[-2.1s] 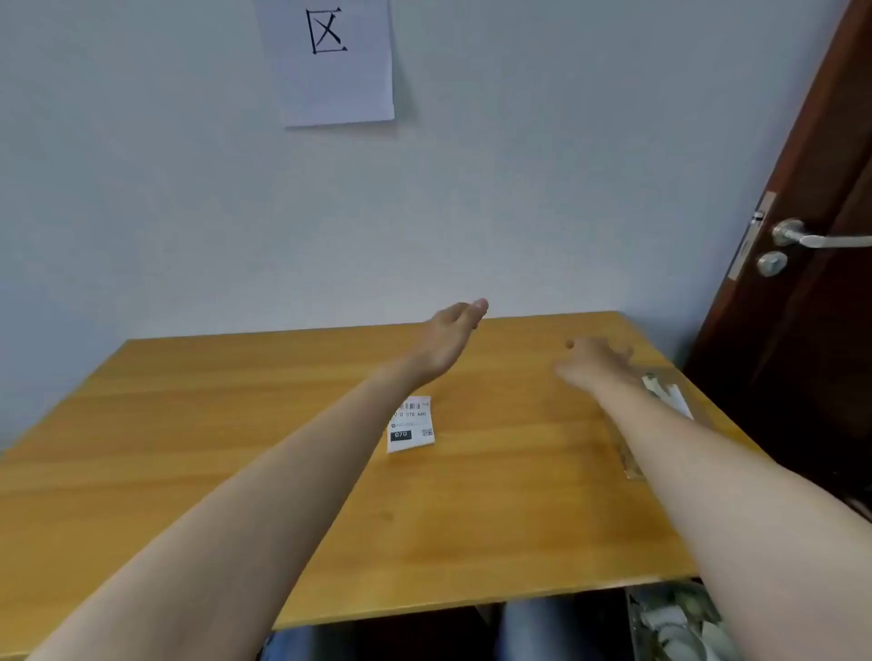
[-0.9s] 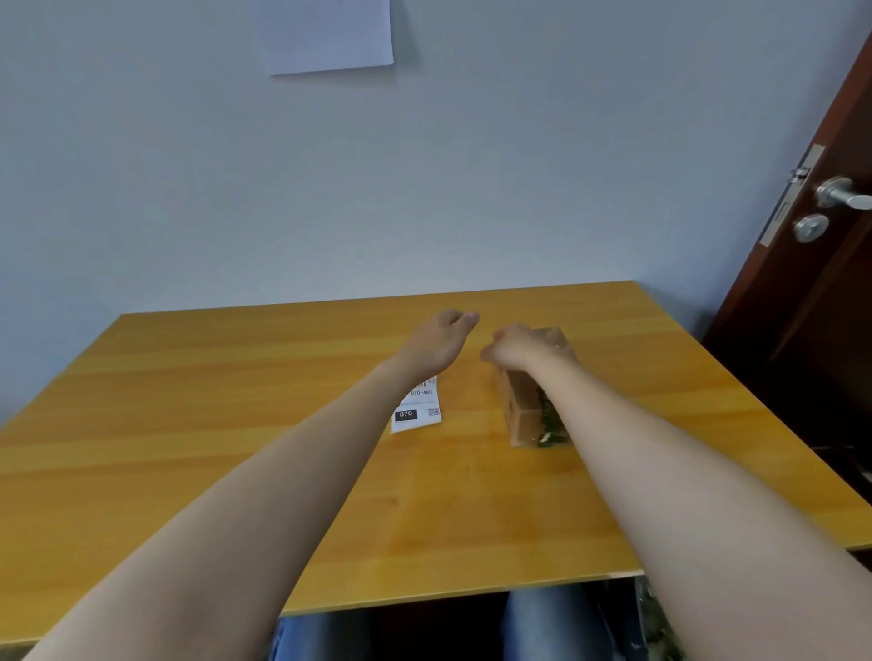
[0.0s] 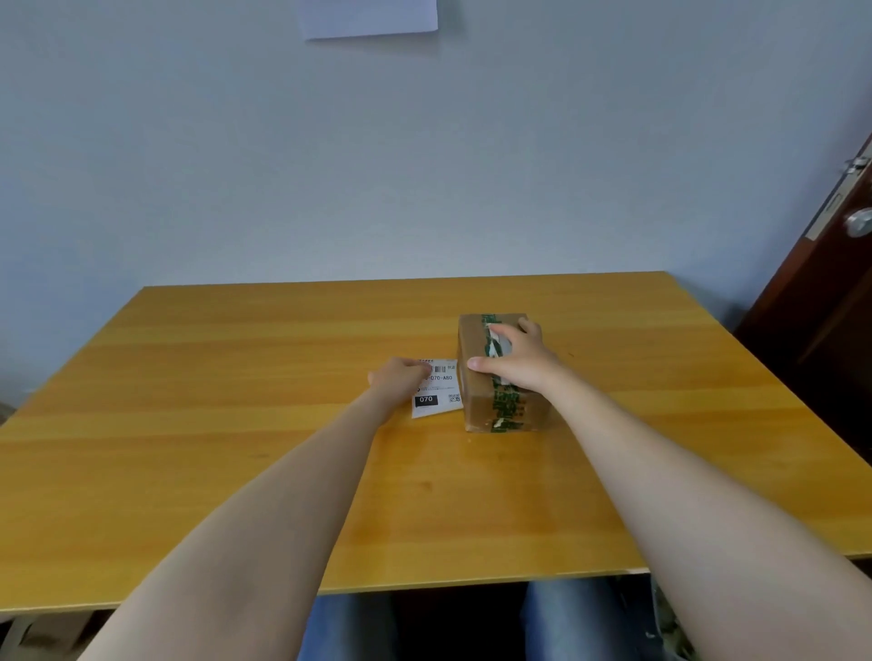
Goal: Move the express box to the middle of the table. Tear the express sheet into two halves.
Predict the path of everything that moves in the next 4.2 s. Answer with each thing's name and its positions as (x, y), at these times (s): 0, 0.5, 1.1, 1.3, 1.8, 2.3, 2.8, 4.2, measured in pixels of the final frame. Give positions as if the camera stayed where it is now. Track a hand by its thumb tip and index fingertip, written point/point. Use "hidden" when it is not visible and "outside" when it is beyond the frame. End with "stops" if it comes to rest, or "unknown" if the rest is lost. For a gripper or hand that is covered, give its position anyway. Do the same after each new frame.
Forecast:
brown cardboard box with green tape: (499, 373) (454, 382) (444, 385) stops
white printed shipping label: (436, 387) (370, 332) (446, 326) (457, 328) (477, 334) (474, 339) (466, 339) (464, 350)
left hand: (426, 371)/(431, 373) (349, 317)/(363, 304) (422, 285)/(424, 293) (431, 285)/(434, 300) (453, 288)/(453, 286) (452, 287)/(454, 287) (444, 283)/(453, 291) (440, 285)/(449, 296)
right hand: (467, 360)/(489, 327) (421, 361)/(441, 336) (470, 305)/(468, 292) (482, 301)/(502, 282) (465, 274)/(462, 284) (463, 283)/(458, 287) (464, 285)/(457, 289) (453, 293)/(453, 295)

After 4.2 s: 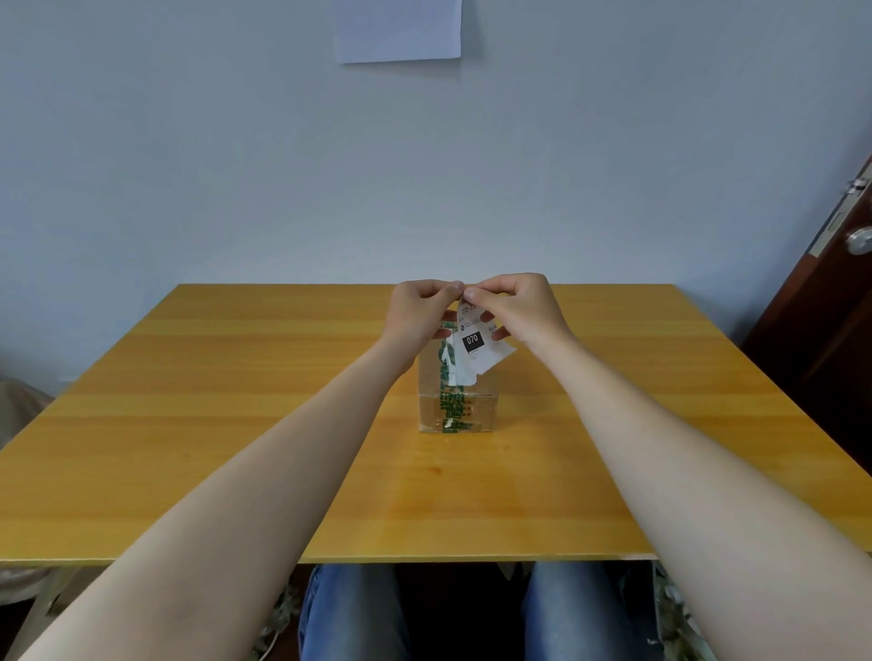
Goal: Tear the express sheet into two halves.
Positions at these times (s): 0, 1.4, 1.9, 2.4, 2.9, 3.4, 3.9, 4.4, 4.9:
white printed shipping label: (478, 337) (491, 330) (486, 319) (481, 308) (487, 303) (495, 287) (508, 278) (516, 272) (537, 265)
translucent white label backing paper: hidden hidden hidden (460, 295) (462, 294) (461, 281) (454, 283) (445, 284) (417, 294)
left hand: (457, 283)/(465, 294) (469, 283)/(475, 292) (460, 281)/(466, 290) (436, 276)/(448, 284) (434, 278)/(444, 285) (425, 281)/(437, 287) (414, 289)/(428, 293) (403, 295)/(416, 301) (384, 305)/(395, 310)
right hand: (469, 291)/(469, 293) (494, 290)/(487, 300) (483, 288)/(481, 297) (493, 280)/(488, 289) (503, 277)/(497, 285) (517, 275)/(510, 281) (540, 279)/(533, 279) (552, 278)/(542, 279) (558, 277)/(548, 280)

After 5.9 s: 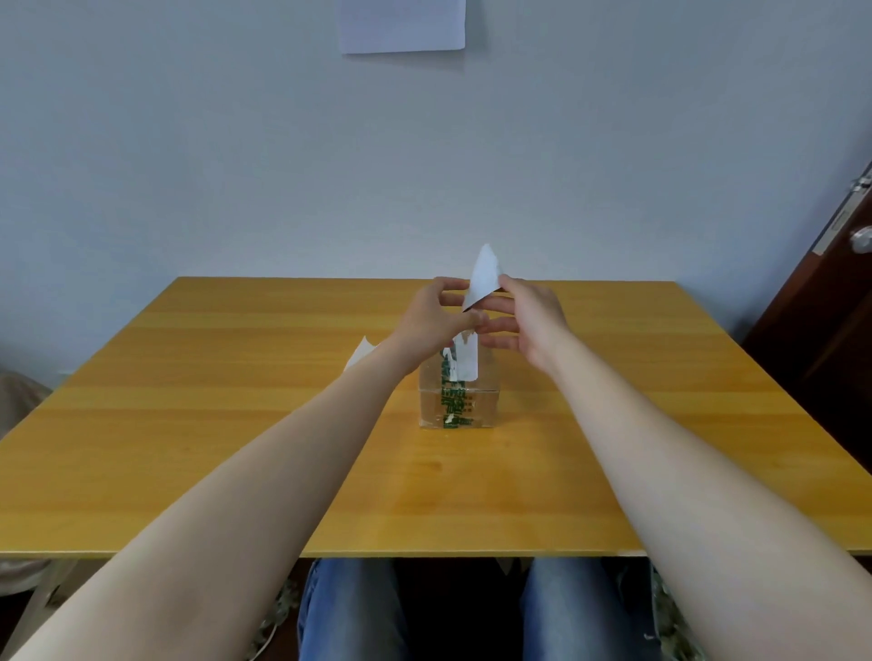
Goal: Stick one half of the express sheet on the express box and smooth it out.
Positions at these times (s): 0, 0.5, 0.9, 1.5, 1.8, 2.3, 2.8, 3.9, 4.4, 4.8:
white printed shipping label: (484, 277) (458, 301) (455, 306) (455, 316) (456, 324) (457, 333) (459, 343) stops
left hand: (485, 312)/(469, 286) (436, 283)/(450, 299) (441, 279)/(452, 305) (442, 283)/(452, 312) (446, 296)/(438, 309) (446, 302)/(442, 311) (451, 315)/(447, 322) stops
right hand: (501, 277)/(485, 288) (473, 304)/(469, 315) (478, 329)/(481, 322) (477, 354)/(478, 358) (473, 359)/(477, 369) (474, 359)/(476, 377) (474, 363)/(476, 381) (471, 363)/(472, 380) (463, 367)/(467, 383) (459, 368)/(464, 385)

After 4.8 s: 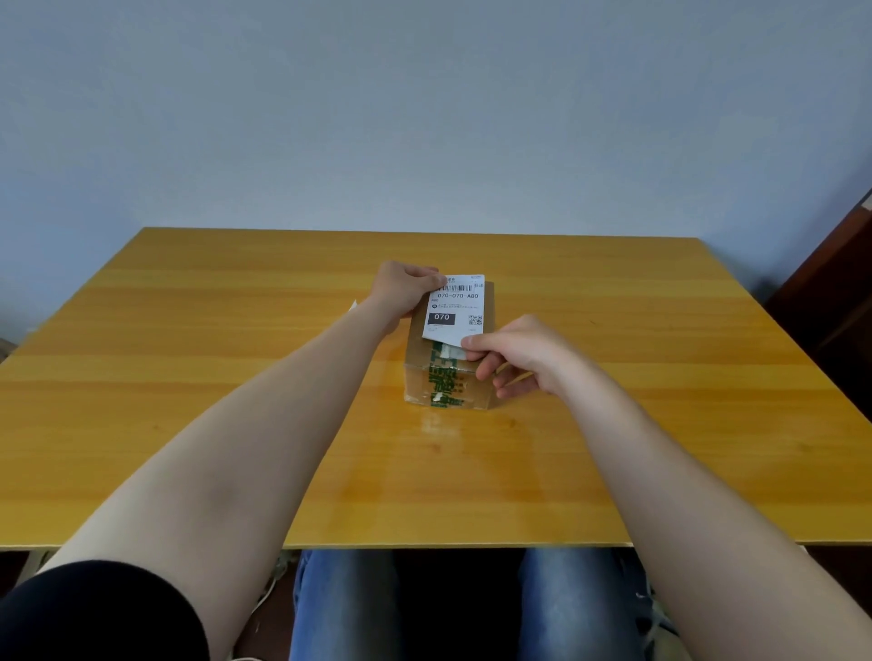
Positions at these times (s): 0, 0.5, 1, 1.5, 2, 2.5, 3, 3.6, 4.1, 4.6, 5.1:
brown cardboard box with green tape: (450, 345) (450, 345) (450, 345) (450, 345) (449, 361) (459, 368) (460, 369) (461, 372) (467, 393) (473, 422) (469, 423)
white printed shipping label: (455, 309) (455, 313) (454, 313) (454, 318) (453, 332) (458, 338) (459, 343) (460, 347) (467, 368) (471, 393) (469, 393)
left hand: (446, 280)/(441, 284) (445, 283)/(441, 288) (448, 284)/(442, 286) (449, 290)/(441, 289) (444, 306)/(414, 282) (453, 341)/(415, 293) (455, 331)/(419, 293) (452, 323)/(421, 296) (460, 326)/(428, 315) (455, 335)/(428, 338) (467, 389)/(438, 350)
right hand: (461, 341)/(467, 360) (460, 343)/(467, 361) (462, 348)/(469, 362) (460, 350)/(480, 365) (469, 332)/(489, 342) (454, 349)/(474, 297) (453, 341)/(478, 299) (454, 331)/(483, 303) (462, 329)/(493, 323) (475, 334)/(497, 343) (470, 397)/(491, 333)

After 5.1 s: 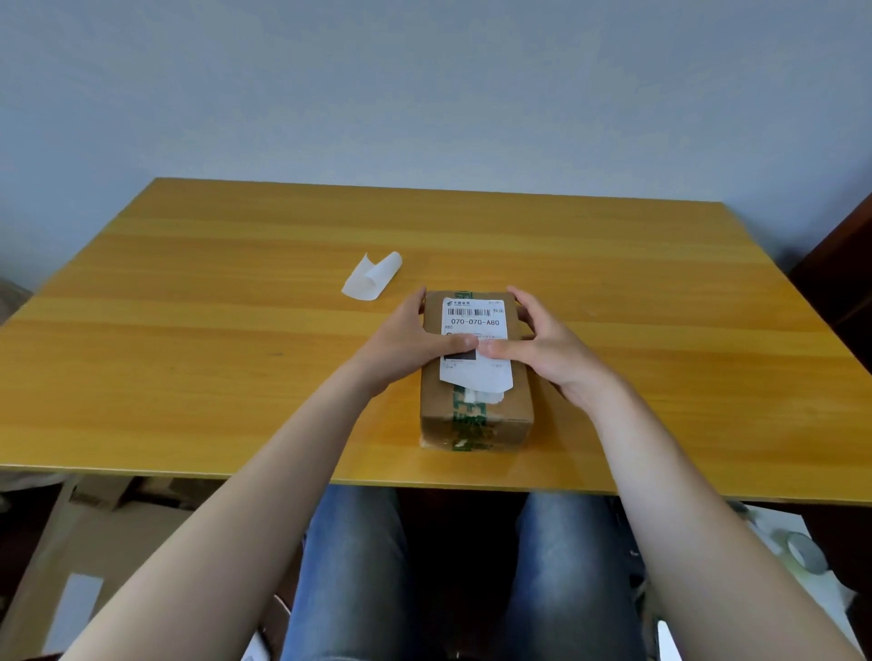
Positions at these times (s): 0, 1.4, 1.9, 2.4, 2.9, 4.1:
brown cardboard box with green tape: (474, 368) (474, 262) (472, 256) (476, 257) (480, 268) (486, 265)
white printed shipping label: (476, 343) (474, 246) (473, 242) (476, 244) (481, 257) (488, 253)
left hand: (474, 338)/(447, 300) (462, 219)/(451, 215) (458, 209)/(448, 210) (474, 227)/(451, 211) (475, 222)/(451, 220) (485, 251)/(452, 206)
right hand: (476, 344)/(500, 286) (469, 221)/(487, 213) (469, 217)/(486, 204) (473, 229)/(490, 208) (477, 220)/(497, 221) (481, 244)/(486, 212)

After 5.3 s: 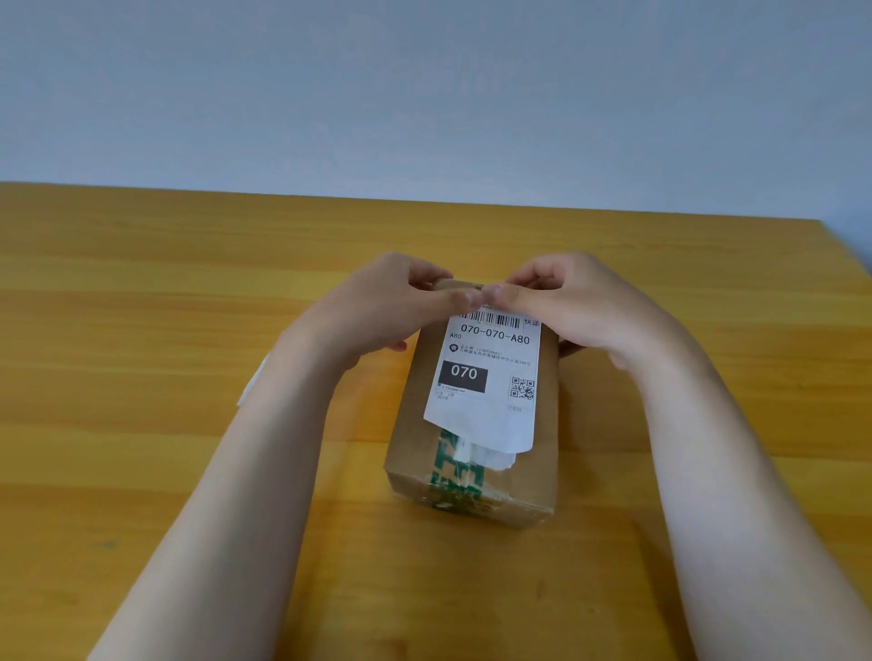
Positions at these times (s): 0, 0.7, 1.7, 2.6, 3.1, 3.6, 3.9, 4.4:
brown cardboard box with green tape: (480, 402) (478, 402) (482, 394) (472, 385) (476, 397) stops
white printed shipping label: (486, 372) (486, 371) (486, 362) (466, 352) (471, 368) stops
left hand: (486, 294)/(464, 286) (481, 366)/(461, 275) (458, 288)/(454, 283) (464, 327)/(445, 294) (466, 290)/(446, 307) (463, 277)/(452, 296) (485, 348)/(466, 286) (492, 328)/(453, 308)
right hand: (482, 285)/(496, 298) (472, 364)/(475, 291) (467, 284)/(474, 286) (445, 342)/(451, 277) (453, 300)/(470, 286) (457, 296)/(466, 278) (460, 376)/(455, 264) (465, 364)/(450, 278)

